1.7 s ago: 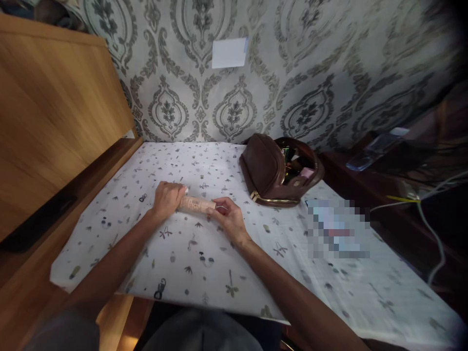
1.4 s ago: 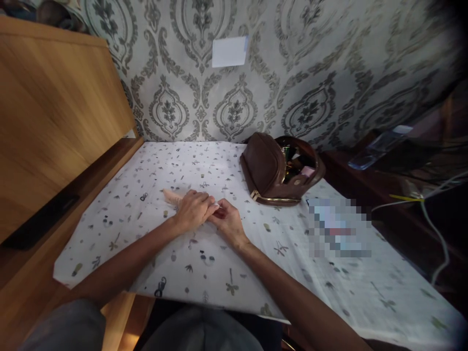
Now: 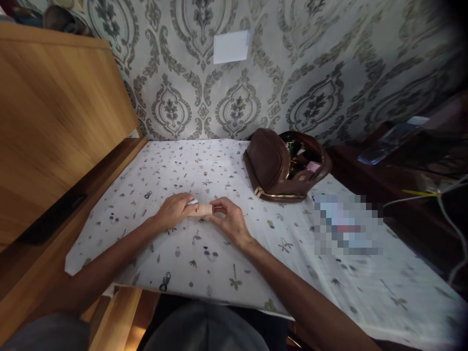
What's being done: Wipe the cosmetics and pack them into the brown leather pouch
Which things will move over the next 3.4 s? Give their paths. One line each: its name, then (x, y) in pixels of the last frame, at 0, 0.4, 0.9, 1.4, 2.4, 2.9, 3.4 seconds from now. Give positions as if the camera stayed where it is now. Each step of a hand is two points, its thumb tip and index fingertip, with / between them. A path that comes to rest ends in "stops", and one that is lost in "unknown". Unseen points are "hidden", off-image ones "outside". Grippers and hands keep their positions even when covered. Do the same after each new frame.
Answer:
beige cosmetic tube: (195, 210) (192, 211) (189, 208) (189, 205) (204, 178) (201, 186) (223, 166)
white wipe: (192, 202) (197, 202) (203, 203) (170, 192) (204, 187) (184, 168) (212, 191)
left hand: (196, 203)/(193, 206) (184, 199)/(183, 207) (206, 203)/(200, 206) (172, 184)/(160, 198) (204, 171)/(210, 177) (185, 147)/(187, 155) (232, 194)/(230, 191)
right hand: (203, 214)/(209, 207) (202, 216)/(206, 208) (203, 215)/(212, 208) (209, 209)/(211, 195) (208, 209)/(220, 204) (214, 205)/(207, 212) (225, 196)/(215, 203)

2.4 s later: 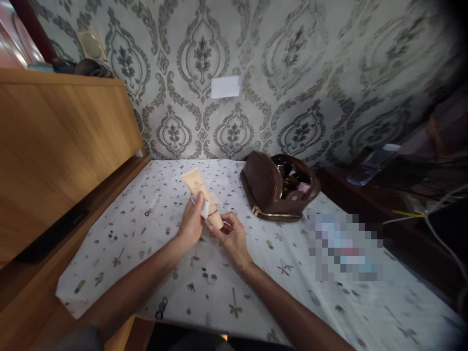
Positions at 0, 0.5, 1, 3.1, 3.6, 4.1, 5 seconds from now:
beige cosmetic tube: (203, 197) (199, 204) (219, 186) (299, 161) (287, 166) (281, 162) (282, 165)
white wipe: (203, 206) (184, 187) (210, 209) hidden (248, 223) (245, 225) (241, 228)
left hand: (202, 190)/(208, 196) (186, 169)/(188, 176) (229, 213)/(227, 210) unknown
right hand: (206, 227)/(218, 222) (211, 223)/(205, 230) (222, 215)/(213, 221) (302, 166)/(304, 167) (299, 169)/(295, 171) (284, 170)/(282, 170) (291, 173)/(284, 174)

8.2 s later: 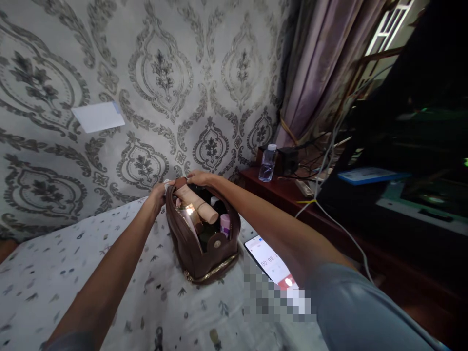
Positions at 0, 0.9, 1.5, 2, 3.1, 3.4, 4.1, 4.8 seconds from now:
white wipe: (167, 185) (163, 182) (177, 197) (167, 204) (177, 211) (172, 198) (172, 188) (141, 200)
left hand: (177, 180)/(174, 181) (174, 181)/(173, 166) (184, 191)/(188, 182) (176, 198)/(173, 189) (179, 208)/(178, 197) (171, 196)/(175, 188) (179, 190)/(178, 188) (151, 199)/(155, 191)
right hand: (185, 185)/(185, 184) (189, 175)/(186, 171) (202, 204)/(198, 199) unknown

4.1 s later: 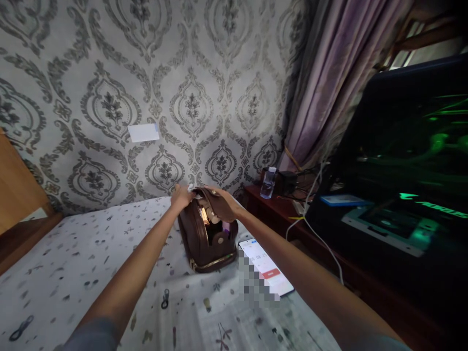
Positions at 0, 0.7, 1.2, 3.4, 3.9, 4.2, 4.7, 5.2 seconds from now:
white wipe: (189, 189) (168, 193) hidden (169, 235) stops
left hand: (193, 193)/(192, 191) (171, 196)/(174, 190) (168, 231)/(173, 225) (199, 185)/(194, 187) (201, 184)/(199, 185) (206, 176)/(202, 180) (202, 177)/(200, 181) (188, 183)/(188, 187)
right hand: (207, 203)/(201, 188) (213, 202)/(205, 195) (212, 206)/(205, 197) (211, 214)/(204, 197) (211, 215)/(204, 197) (210, 216)/(204, 196) (212, 208)/(205, 195) (213, 215)/(207, 196)

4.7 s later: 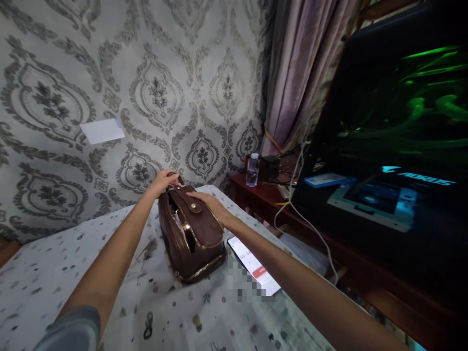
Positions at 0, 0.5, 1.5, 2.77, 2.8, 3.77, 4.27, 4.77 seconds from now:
left hand: (180, 175)/(179, 179) (167, 184)/(167, 188) (166, 186)/(171, 188) (183, 183)/(182, 187) (181, 184)/(180, 187) unknown
right hand: (193, 209)/(183, 195) (194, 216)/(186, 196) (196, 214)/(185, 199) (199, 215)/(191, 200) (199, 216)/(192, 200) (182, 243)/(201, 208) (184, 241)/(213, 212) (186, 240)/(210, 212)

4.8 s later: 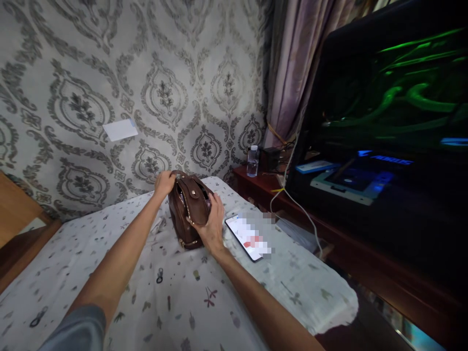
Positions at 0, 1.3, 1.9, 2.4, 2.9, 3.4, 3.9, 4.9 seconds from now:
left hand: (174, 175)/(176, 180) (188, 175)/(185, 179) (175, 182)/(178, 182) (175, 181)/(175, 187) (179, 191)/(182, 188) (180, 195)/(181, 186) (179, 197)/(182, 187) (180, 197)/(177, 197)
right hand: (189, 215)/(209, 193) (200, 207)/(203, 196) (180, 220)/(203, 195) (180, 219)/(208, 194) (194, 213)/(200, 195) (193, 214)/(192, 195) (193, 214)/(191, 194) (186, 199)/(187, 191)

